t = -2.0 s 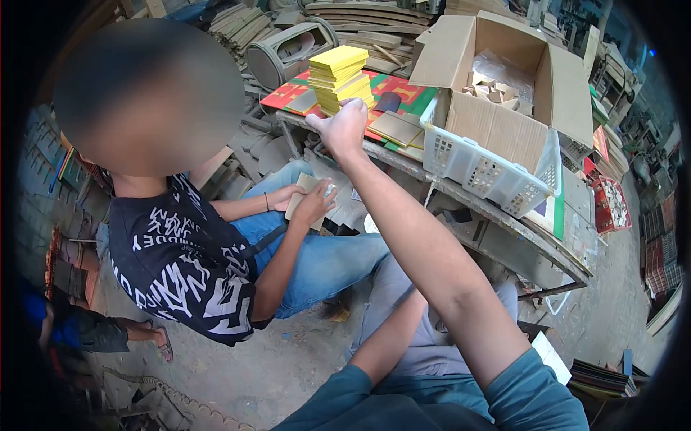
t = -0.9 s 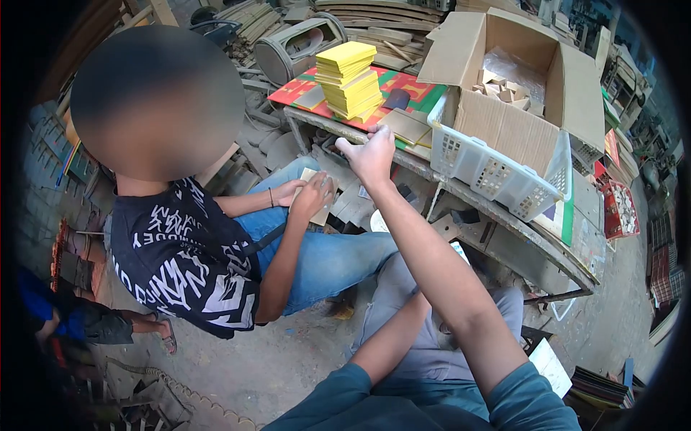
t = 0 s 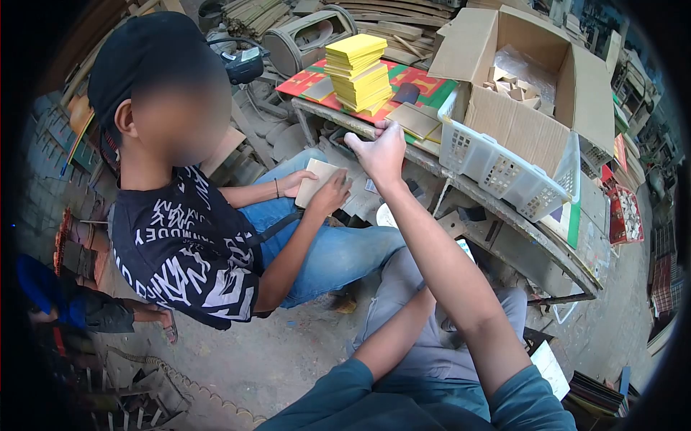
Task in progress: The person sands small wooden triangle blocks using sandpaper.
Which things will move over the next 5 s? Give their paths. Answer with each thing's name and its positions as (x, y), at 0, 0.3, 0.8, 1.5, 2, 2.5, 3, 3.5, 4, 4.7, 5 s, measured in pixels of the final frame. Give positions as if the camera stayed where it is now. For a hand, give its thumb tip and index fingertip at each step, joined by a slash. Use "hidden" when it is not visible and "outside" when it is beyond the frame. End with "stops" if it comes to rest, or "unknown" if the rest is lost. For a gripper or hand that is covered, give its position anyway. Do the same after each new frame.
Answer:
folded sandpaper piece: hidden hidden (473, 244) (471, 243) (472, 246) (472, 256) (474, 250) (474, 245) (484, 230) (475, 239) (494, 224)
right hand: (347, 137)/(381, 126) (383, 202)/(387, 174) (471, 265)/(470, 233) (473, 254)/(468, 234) (474, 254)/(468, 237) (473, 260)/(471, 242) (473, 259)/(474, 240) (478, 258)/(476, 239) (487, 246)/(488, 225) (481, 259)/(473, 240) (501, 251)/(497, 227)

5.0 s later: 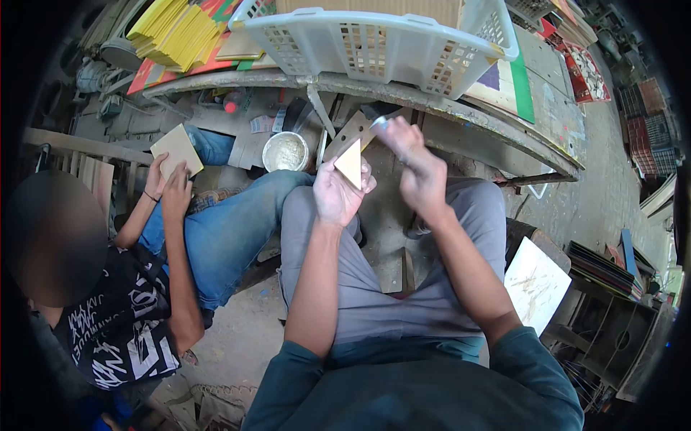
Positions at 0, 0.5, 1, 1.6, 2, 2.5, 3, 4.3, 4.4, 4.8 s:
folded sandpaper piece: (382, 126) (356, 159) (349, 163) (355, 155) (340, 178) (351, 158) (395, 146) (365, 136) (364, 138) (351, 148)
wooden triangle block: (350, 163) (340, 179) (341, 180) (345, 182) (343, 186) (340, 191) (331, 211) outside outside hidden
left hand: (332, 156)/(359, 139) (325, 168)/(348, 171) (300, 161)/(346, 166) (301, 161)/(352, 159) (316, 162)/(343, 153) (322, 176)/(350, 171) (314, 203)/(333, 189) outside outside outside
right hand: (412, 159)/(386, 130) (373, 181)/(346, 164) (365, 188)/(344, 169) (368, 194)/(347, 167) (370, 201)/(337, 185) (380, 191)/(344, 172) (412, 171)/(387, 143) (387, 150)/(364, 132) (387, 153)/(363, 136) (383, 155)/(363, 146)

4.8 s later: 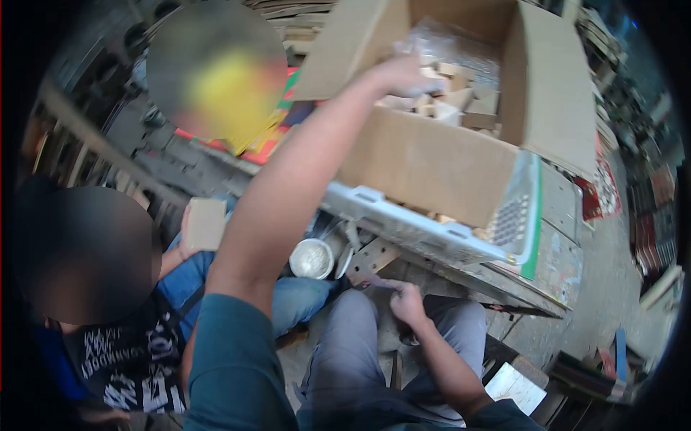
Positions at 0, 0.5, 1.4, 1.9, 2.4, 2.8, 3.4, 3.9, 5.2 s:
folded sandpaper piece: (373, 282) (370, 296) (380, 294) (378, 295) (377, 294) (376, 294) (390, 289) (378, 292) (375, 293)
wooden triangle block: hidden hidden hidden hidden hidden (408, 180) (367, 301) hidden hidden
open cardboard box: (443, 108) (435, 71) (449, 84) (430, 86) stops
left hand: (448, 90)/(419, 46) (423, 135)/(421, 119) (408, 123)/(418, 97) (409, 197)/(408, 178) (401, 201)/(411, 185) (405, 186)/(410, 170) (374, 295)/(376, 292) (377, 269)/(380, 271) (365, 277)/(370, 279)
right hand: (397, 294)/(383, 282) (388, 304)/(372, 292) (384, 306)/(379, 292) (384, 305)/(376, 292) (391, 304)/(377, 291) (387, 304)/(378, 292) (396, 295)/(383, 277) (390, 312)/(376, 281) (374, 309)/(370, 284)

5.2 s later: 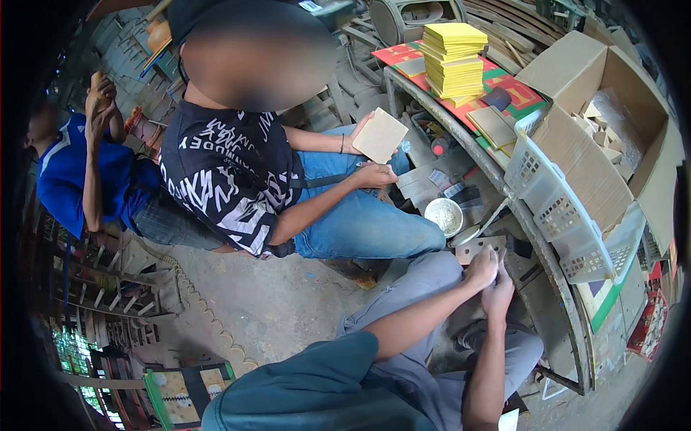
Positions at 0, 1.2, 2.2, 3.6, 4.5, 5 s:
folded sandpaper piece: (501, 262) (497, 263) (497, 259) (488, 276) (492, 287) (462, 302)
left hand: (492, 250)/(490, 256) (487, 252)/(490, 262) (488, 250)/(491, 259) (308, 346)/(309, 342) (328, 362)/(330, 353) (366, 315)/(368, 311)
right hand: (492, 275)/(501, 252) (498, 269)/(505, 247) (495, 273)/(497, 252) (493, 287)/(493, 271) (502, 295)/(500, 281) (455, 291)/(457, 284)

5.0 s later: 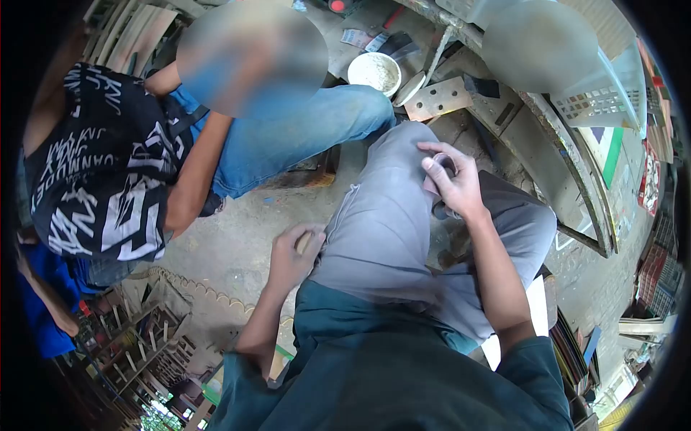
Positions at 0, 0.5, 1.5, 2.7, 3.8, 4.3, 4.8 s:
folded sandpaper piece: (437, 176) (450, 157) hidden hidden hidden hidden (498, 159)
wooden triangle block: (306, 242) (296, 215) hidden hidden hidden hidden (395, 164)
left hand: (321, 236)/(321, 229) (309, 205)/(309, 201) (245, 273)/(245, 276) (309, 348)/(301, 343) (306, 356)/(309, 330) (303, 354)/(303, 339) (411, 184)/(418, 153)
right hand: (421, 164)/(421, 153) (450, 125)/(452, 148) unknown

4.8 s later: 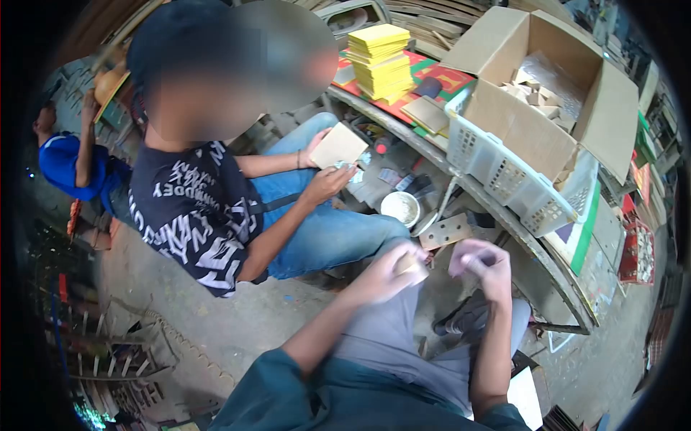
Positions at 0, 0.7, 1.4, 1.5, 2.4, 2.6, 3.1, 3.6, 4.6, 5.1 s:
folded sandpaper piece: (470, 262) (472, 219) (472, 231) (472, 223) (473, 229) (472, 226) (455, 241) (432, 271) (441, 269) (444, 267)
wooden triangle block: (409, 264) (465, 231) (459, 224) (464, 231) (461, 225) (461, 226) (451, 235) (436, 266) (443, 262) (447, 261)
left hand: (417, 276)/(423, 258) (468, 244)/(467, 223) (466, 232)/(460, 218) (468, 240)/(464, 225) (468, 235)/(461, 220) (466, 236)/(459, 216) (452, 248)/(443, 227) (292, 406)/(294, 392) (302, 421)/(304, 405) (301, 417)/(305, 405)
right hand: (462, 261)/(462, 248) (475, 228)/(472, 218) (481, 221)/(465, 217) (480, 224)/(465, 221) (483, 218)/(465, 215) (480, 218)/(464, 217) (444, 236)/(447, 228) (439, 264)/(432, 259) (449, 258)/(441, 254) (453, 256)/(444, 252)

